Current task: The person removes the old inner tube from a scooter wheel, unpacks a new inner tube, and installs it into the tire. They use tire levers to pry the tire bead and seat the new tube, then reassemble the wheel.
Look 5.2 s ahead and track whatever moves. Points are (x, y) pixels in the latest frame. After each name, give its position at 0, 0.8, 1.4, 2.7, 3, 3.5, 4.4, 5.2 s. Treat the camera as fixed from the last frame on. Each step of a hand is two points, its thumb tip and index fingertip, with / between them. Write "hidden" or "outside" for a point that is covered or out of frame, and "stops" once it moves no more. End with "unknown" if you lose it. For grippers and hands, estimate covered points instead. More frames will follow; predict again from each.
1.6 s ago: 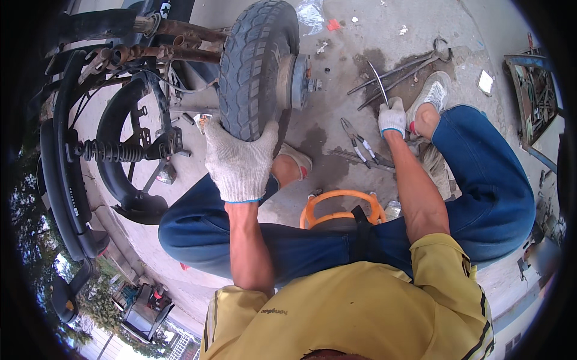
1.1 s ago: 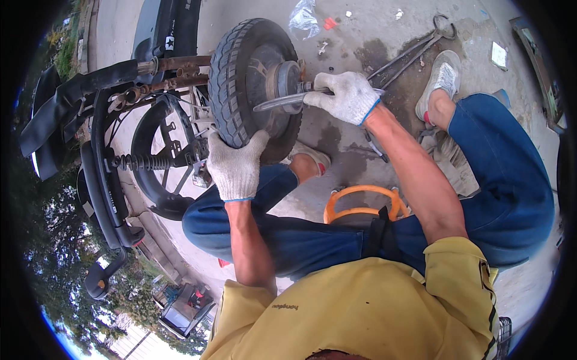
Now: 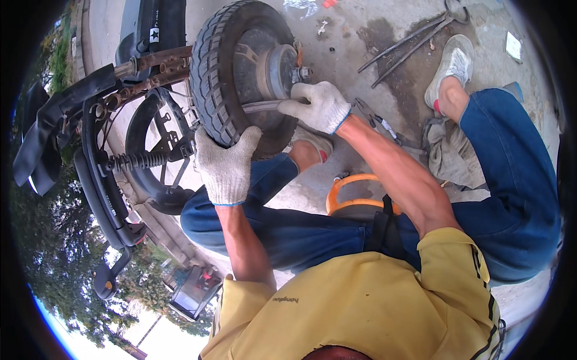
metal tire lever: (281, 105) (286, 167) (325, 174) hidden (291, 113) (311, 150) (303, 156) (297, 109)
scooter wheel with black tire: (246, 77) (245, 77) (240, 86) (237, 90) (241, 89) (247, 86) (234, 89) (238, 89)
left hand: (255, 128)/(221, 120) (250, 121)/(224, 115) (247, 123)/(224, 111) (257, 131)/(229, 117) (255, 132)/(229, 117) (244, 110)/(219, 96) (239, 119)/(223, 113) (249, 122)/(231, 117)
right hand: (280, 110)/(293, 101) (271, 167)/(277, 166) (343, 202)/(338, 185) (277, 87)/(283, 85) (311, 106)/(312, 99) (318, 169)/(323, 164) (312, 175)/(321, 170) (331, 109)/(323, 100)

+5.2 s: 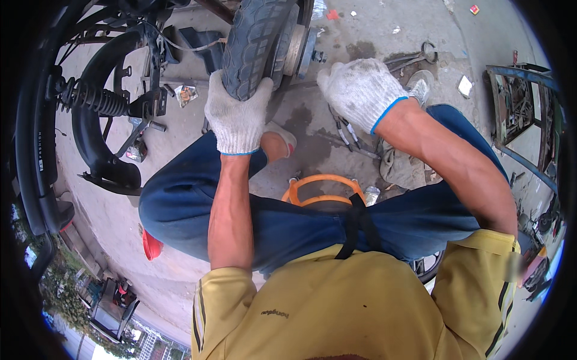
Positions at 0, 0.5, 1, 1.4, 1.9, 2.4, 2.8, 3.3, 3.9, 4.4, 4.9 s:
metal tire lever: (311, 85) (306, 101) (302, 113) (300, 120) (278, 134) (285, 126) (325, 166) (322, 77) (298, 82) (281, 128) (274, 134)
scooter wheel with black tire: (269, 45) (265, 49) (265, 47) (271, 46) (280, 37) (268, 44) (272, 46) (271, 47) (267, 49) (272, 41) (270, 40)
left hand: (267, 81)/(239, 73) (268, 81)/(238, 73) (267, 80)/(235, 71) (268, 81)/(237, 72) (286, 57)/(222, 19) (264, 90)/(235, 78) (266, 88)/(239, 79) (269, 89)/(238, 78) (266, 89)/(233, 77) (270, 81)/(225, 70) (259, 79)/(226, 78)
right hand: (346, 93)/(339, 84) (326, 83)/(322, 79) (306, 93)/(307, 91) (311, 132)/(315, 125) (284, 154)/(288, 157) (298, 142)/(300, 138) (347, 185)/(347, 173) (358, 80)/(354, 76) (323, 92)/(322, 89) (289, 144)/(292, 140) (279, 154)/(279, 155)

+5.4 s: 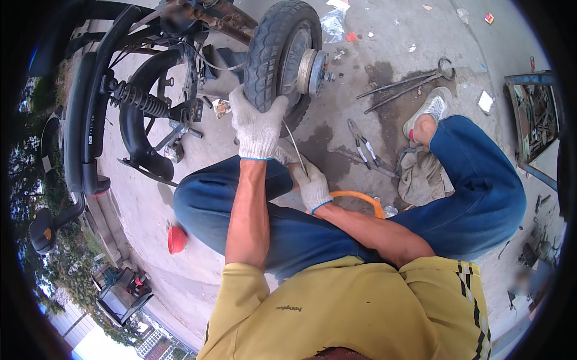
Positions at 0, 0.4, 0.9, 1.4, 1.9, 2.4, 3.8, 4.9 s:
metal tire lever: (297, 149) (313, 134) (308, 135) (341, 107) (337, 111) (334, 114) (297, 137) (304, 143)
left hand: (277, 95)/(248, 87) (277, 101)/(258, 94) (278, 98)/(260, 92) (278, 103)/(257, 96) (279, 104)/(255, 95) (278, 104)/(255, 96) (269, 88)/(230, 77) (283, 106)/(247, 99)
right hand: (296, 168)/(298, 161) (321, 146)/(324, 144) (314, 148)/(317, 146) (369, 114)/(369, 108) (329, 94)/(325, 90) (349, 121)/(350, 117) (301, 153)/(307, 150) (307, 160)/(309, 162)

